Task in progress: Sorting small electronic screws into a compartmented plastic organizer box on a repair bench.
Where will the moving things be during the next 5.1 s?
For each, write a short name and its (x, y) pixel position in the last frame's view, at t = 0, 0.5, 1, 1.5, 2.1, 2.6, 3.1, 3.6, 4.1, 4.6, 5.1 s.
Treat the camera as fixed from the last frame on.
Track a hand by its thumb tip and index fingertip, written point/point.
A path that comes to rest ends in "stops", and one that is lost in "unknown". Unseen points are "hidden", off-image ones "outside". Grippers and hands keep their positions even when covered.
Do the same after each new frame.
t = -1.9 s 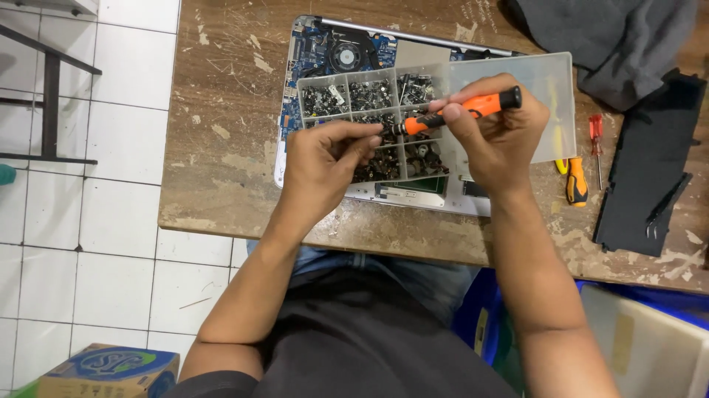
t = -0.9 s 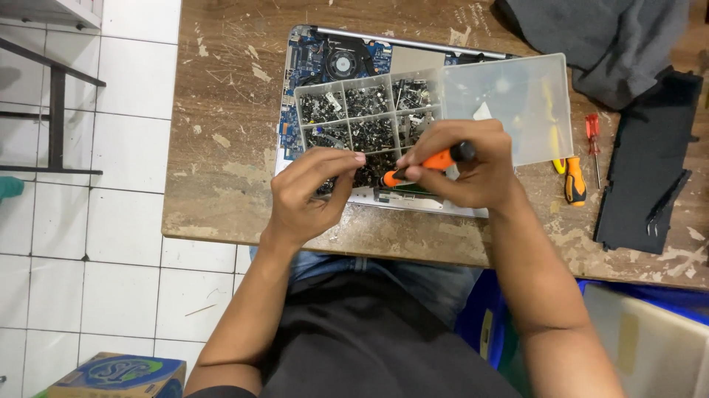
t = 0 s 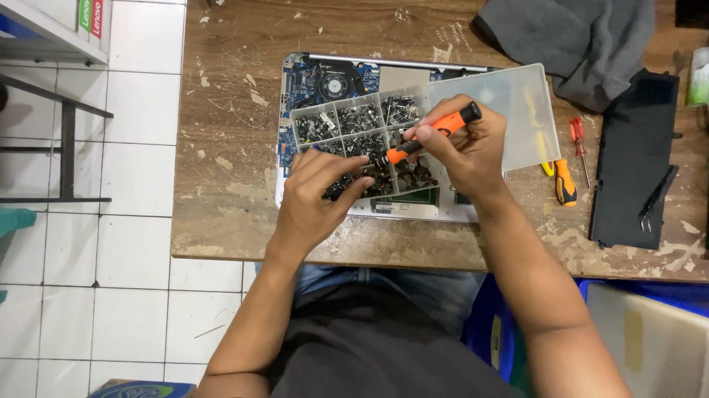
orange and black precision screwdriver: (432, 134) (423, 139) (384, 141) (374, 130) (379, 127) (386, 131) (380, 135) (418, 107) (429, 103) (442, 96) (436, 98)
left hand: (369, 177)/(367, 158) (357, 185)/(357, 178) (413, 280)/(395, 289) (389, 215)/(383, 222) (447, 291)/(445, 307) (341, 203)/(314, 169) (362, 80)/(366, 81) (319, 75)/(359, 74) (330, 75)/(393, 106) (325, 74)/(385, 103) (333, 83)/(386, 109)
right hand: (419, 125)/(421, 125) (403, 135)/(407, 130) (360, 141)/(366, 139) (351, 132)/(363, 130) (354, 130)/(364, 128) (360, 142)/(375, 138) (357, 145)/(363, 138) (405, 101)/(406, 102) (435, 84)/(434, 87) (449, 82)/(448, 85) (446, 81)/(444, 84)

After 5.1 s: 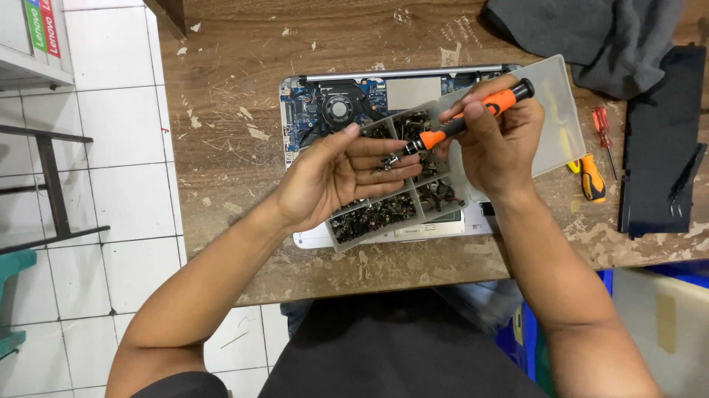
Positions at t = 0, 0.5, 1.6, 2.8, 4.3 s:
left hand: (349, 128)/(408, 145) (370, 150)/(413, 157) (370, 146)/(408, 147) (370, 146)/(403, 145) (378, 149)/(403, 149)
right hand: (472, 106)/(466, 105) (461, 109)/(457, 107) (466, 115)/(470, 113) (472, 110)/(475, 112) (457, 121)/(458, 118)

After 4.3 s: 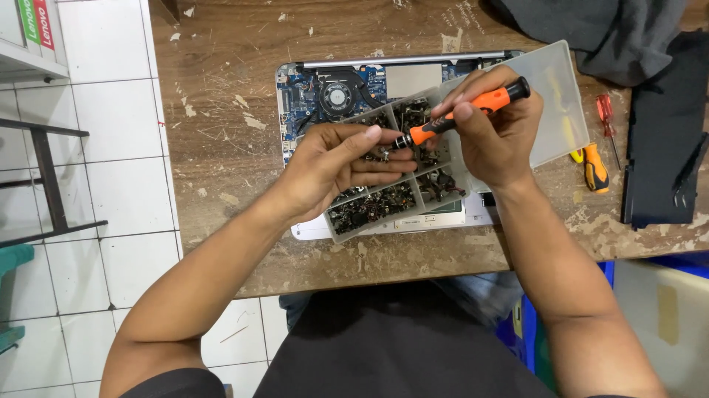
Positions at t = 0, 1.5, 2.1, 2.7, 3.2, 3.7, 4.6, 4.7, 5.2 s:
orange and black precision screwdriver: (459, 116) (462, 121) (422, 156) (421, 176) (425, 164) (417, 160) (442, 130) (457, 122) (460, 114)
left hand: (377, 135)/(403, 136) (353, 143)/(373, 150) (318, 135)/(361, 141) (304, 123)/(344, 117) (299, 108)/(326, 115) (329, 121)/(364, 123) (361, 131)/(400, 94) (359, 125)/(410, 95) (339, 112)/(425, 127)
right hand: (459, 106)/(460, 104) (454, 112)/(456, 111) (400, 156)/(405, 156) (391, 174)/(396, 175) (393, 162)/(400, 166) (387, 160)/(391, 162) (416, 131)/(416, 128) (432, 114)/(429, 112) (463, 98)/(460, 96)

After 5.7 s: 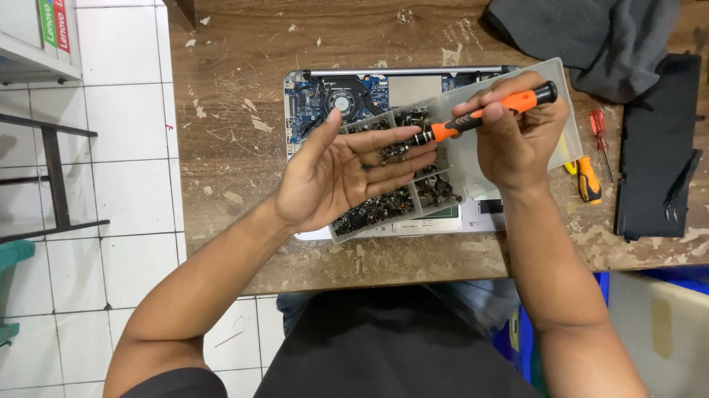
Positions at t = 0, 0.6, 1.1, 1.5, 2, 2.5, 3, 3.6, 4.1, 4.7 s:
orange and black precision screwdriver: (476, 117) (480, 114) (481, 112) (480, 112) (478, 111) (478, 111) (474, 112) (465, 117) (451, 128) (449, 128)
clump of tiny screws: (393, 151) (393, 148) (392, 147) (391, 148) (390, 147) (390, 146) (387, 146) (381, 148) (372, 155) (374, 157)
left hand: (337, 110)/(418, 131) (337, 112)/(415, 128) (372, 152)/(409, 127) (374, 156)/(410, 126) (370, 150)/(412, 124) (370, 149)/(411, 124) (369, 145)/(407, 126) (367, 141)/(405, 127) (368, 140)/(406, 132) (378, 144)/(410, 133)
right hand: (489, 107)/(486, 105) (493, 101)/(492, 100) (493, 102)/(491, 98) (493, 102)/(490, 99) (494, 99)/(490, 95) (492, 100)/(489, 95) (487, 100)/(485, 98) (474, 109)/(472, 105) (456, 127)/(458, 114) (449, 125)/(454, 116)

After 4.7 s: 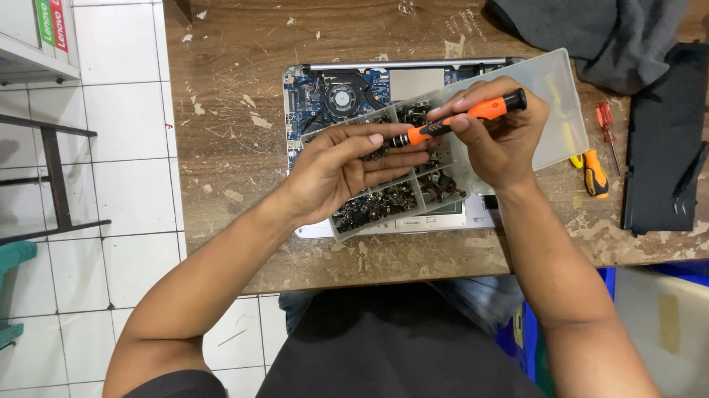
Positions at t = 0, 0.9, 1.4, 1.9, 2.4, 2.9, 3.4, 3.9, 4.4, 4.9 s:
orange and black precision screwdriver: (452, 122) (466, 114) (473, 111) (476, 110) (482, 114) stops
clump of tiny screws: (376, 153) (378, 150) (380, 150) (390, 145) (394, 148) (394, 149) (396, 149) (398, 149) hidden hidden
left hand: (380, 139)/(411, 127) (372, 133)/(407, 130) (367, 126)/(408, 131) (388, 154)/(409, 130) (391, 165)/(411, 134) (393, 171)/(410, 139) (394, 171)/(407, 141) (392, 171)/(406, 140) (397, 181)/(403, 143) (389, 173)/(405, 140)
right hand: (452, 118)/(457, 109) (475, 103)/(476, 99) (480, 97)/(479, 98) (482, 96)/(483, 97) (488, 103)/(486, 99) (489, 108)/(489, 102) (490, 108)/(490, 102) (492, 107)/(492, 102) (489, 101)/(491, 101) (485, 101)/(485, 100)

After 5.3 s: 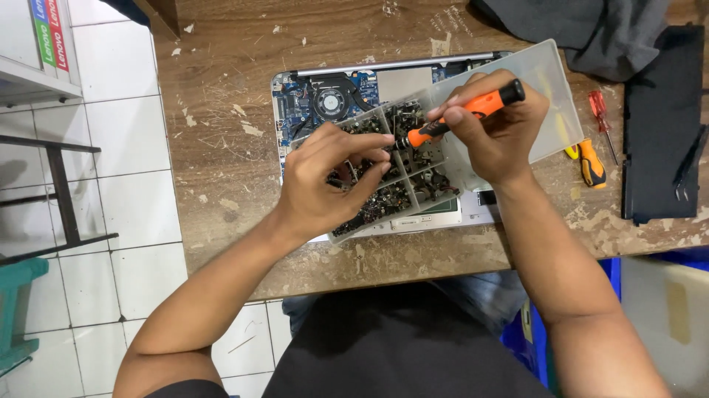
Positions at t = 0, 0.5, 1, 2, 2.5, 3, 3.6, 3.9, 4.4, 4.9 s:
orange and black precision screwdriver: (454, 118) (447, 128) (484, 102) (476, 125) (480, 122) (478, 123) (478, 129) (481, 132) (484, 129) (484, 128)
left hand: (387, 157)/(389, 141) (388, 162)/(393, 126) (384, 161)/(385, 118) (390, 172)/(383, 161) (391, 171)/(375, 149) (389, 174)/(374, 160) (389, 173)/(376, 163) (388, 174)/(378, 165) (382, 173)/(386, 166) (377, 168)/(384, 166)
right hand: (446, 107)/(451, 104) (433, 115)/(438, 113) (477, 85)/(483, 89) (484, 118)/(480, 109) (494, 115)/(486, 108) (493, 116)/(487, 110) (495, 125)/(491, 117) (492, 128)/(494, 120) (499, 126)/(497, 117) (499, 124)/(498, 114)

